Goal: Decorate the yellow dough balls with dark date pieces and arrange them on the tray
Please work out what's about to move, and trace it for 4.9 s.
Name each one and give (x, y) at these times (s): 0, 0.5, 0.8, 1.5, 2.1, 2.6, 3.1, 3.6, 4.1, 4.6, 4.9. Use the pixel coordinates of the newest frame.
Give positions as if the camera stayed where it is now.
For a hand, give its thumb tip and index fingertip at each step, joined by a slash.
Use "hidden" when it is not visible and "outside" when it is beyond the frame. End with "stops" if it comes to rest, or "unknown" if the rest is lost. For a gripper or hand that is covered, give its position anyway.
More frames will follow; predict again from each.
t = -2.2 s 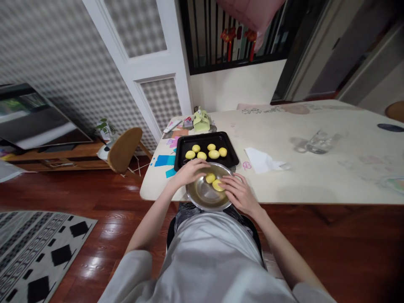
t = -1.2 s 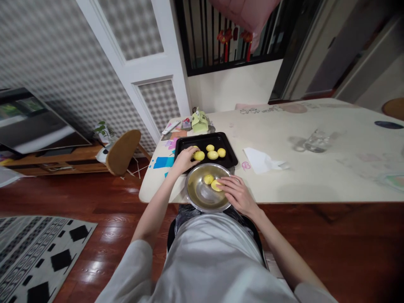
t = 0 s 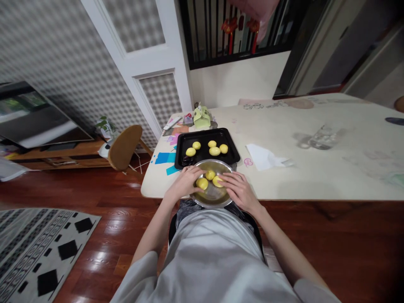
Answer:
yellow dough ball: (218, 181) (217, 181) (218, 181) (219, 181) (218, 176) (217, 178) (217, 178) (217, 173) stops
left hand: (202, 190)/(208, 174) (201, 186)/(204, 177) (198, 176)/(205, 175) (201, 181)/(203, 180) (200, 183)/(203, 183) (203, 183)/(209, 180) (212, 183)/(219, 174) (211, 171)/(215, 165) (209, 173)/(212, 168) (193, 155)/(194, 148) (193, 154)/(192, 147)
right hand: (225, 189)/(216, 183) (226, 188)/(216, 183) (226, 188)/(216, 183) (223, 193)/(218, 192) (225, 189)/(220, 181) (224, 190)/(218, 183) (222, 189)/(216, 181) (220, 191)/(213, 181) (220, 191)/(214, 183) stops

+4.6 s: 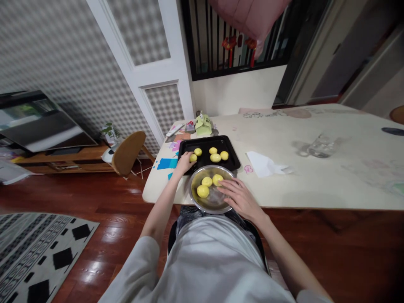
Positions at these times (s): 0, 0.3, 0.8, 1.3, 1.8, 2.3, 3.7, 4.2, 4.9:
yellow dough ball: (193, 157) (191, 156) (213, 196) (210, 200) stops
left hand: (195, 161)/(195, 154) (195, 160)/(193, 153) (213, 202)/(220, 192) (215, 203)/(212, 198) (215, 202)/(216, 198) (215, 202)/(215, 200) (216, 201)/(216, 201) stops

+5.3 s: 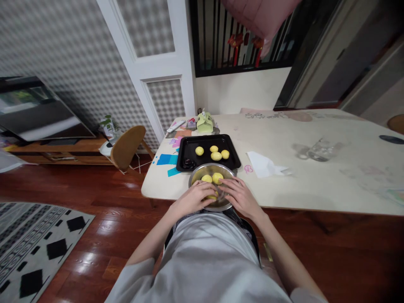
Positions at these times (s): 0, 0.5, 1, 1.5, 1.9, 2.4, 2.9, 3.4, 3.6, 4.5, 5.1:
yellow dough ball: (199, 151) (199, 151) (201, 152) (203, 152) (203, 153) (209, 150) (218, 158) (219, 180) (220, 185) (223, 191) (223, 191)
left hand: (216, 201)/(218, 199) (203, 158)/(207, 150) (207, 155)/(210, 150) (201, 155)/(206, 151) (202, 157)/(206, 152) (209, 154)/(214, 148) (220, 162)/(225, 154) (225, 186)/(228, 176) (224, 194)/(229, 181) (218, 199)/(223, 185) (201, 218)/(203, 222)

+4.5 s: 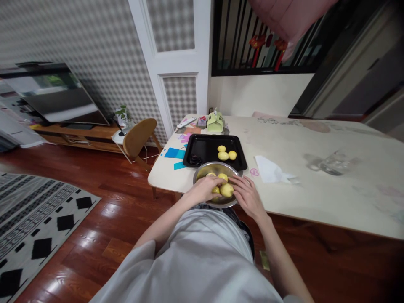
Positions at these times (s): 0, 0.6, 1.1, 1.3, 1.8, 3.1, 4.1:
yellow dough ball: (232, 155) (232, 155) (232, 155) (232, 155) (231, 155) (219, 170) (219, 170)
left hand: (220, 197)/(227, 184) (202, 212)/(203, 216) (182, 209)/(188, 201) (184, 212)/(188, 212) (182, 217)/(183, 221) (216, 179)/(219, 171) (219, 157)/(223, 148)
right hand: (232, 190)/(225, 188) (233, 190)/(225, 183) (235, 183)/(227, 177) (234, 168)/(229, 163) (230, 157)/(227, 152) (231, 181)/(226, 176) (234, 191)/(225, 179)

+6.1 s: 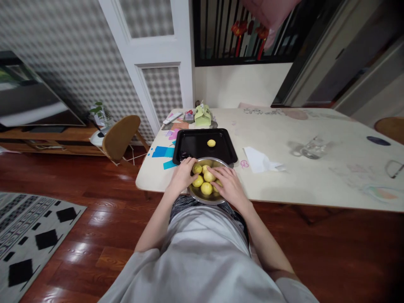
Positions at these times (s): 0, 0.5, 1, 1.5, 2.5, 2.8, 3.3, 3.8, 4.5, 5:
yellow dough ball: (211, 143) (211, 143) (211, 143) (211, 143) (211, 143) (211, 143) (211, 143) (212, 142) (215, 165) (214, 165)
left hand: (196, 173)/(200, 166) (202, 179)/(216, 168) (211, 183)/(214, 172) (210, 185)/(216, 172) (207, 173)/(216, 172) (205, 171)/(216, 167) (204, 153)/(213, 147) (210, 148)/(216, 143) (210, 167)/(219, 163) (176, 156)/(182, 149)
right hand: (211, 182)/(206, 167) (214, 184)/(210, 170) (220, 181)/(215, 174) (219, 186)/(216, 174) (213, 182)/(210, 173) (213, 184)/(208, 171) (229, 177)/(222, 172) stops

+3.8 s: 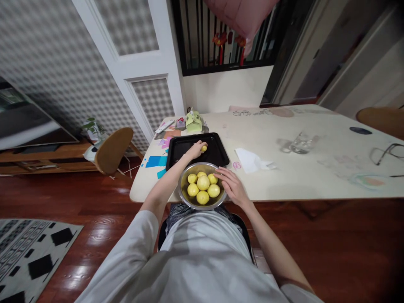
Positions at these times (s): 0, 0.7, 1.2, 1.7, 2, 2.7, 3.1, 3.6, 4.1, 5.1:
yellow dough ball: (204, 147) (207, 170) stops
dark date pieces: hidden hidden hidden (176, 167) (177, 166) (183, 168) (193, 180) (195, 181) (196, 186) (194, 184)
left hand: (203, 153)/(208, 148) (203, 173)/(211, 167) (169, 165)/(174, 157) (176, 168)/(178, 163) (177, 166)/(179, 163) (184, 170)/(186, 168) (193, 180)/(197, 177) (194, 183)/(197, 179) (199, 190)/(197, 186) (175, 165)/(180, 159)

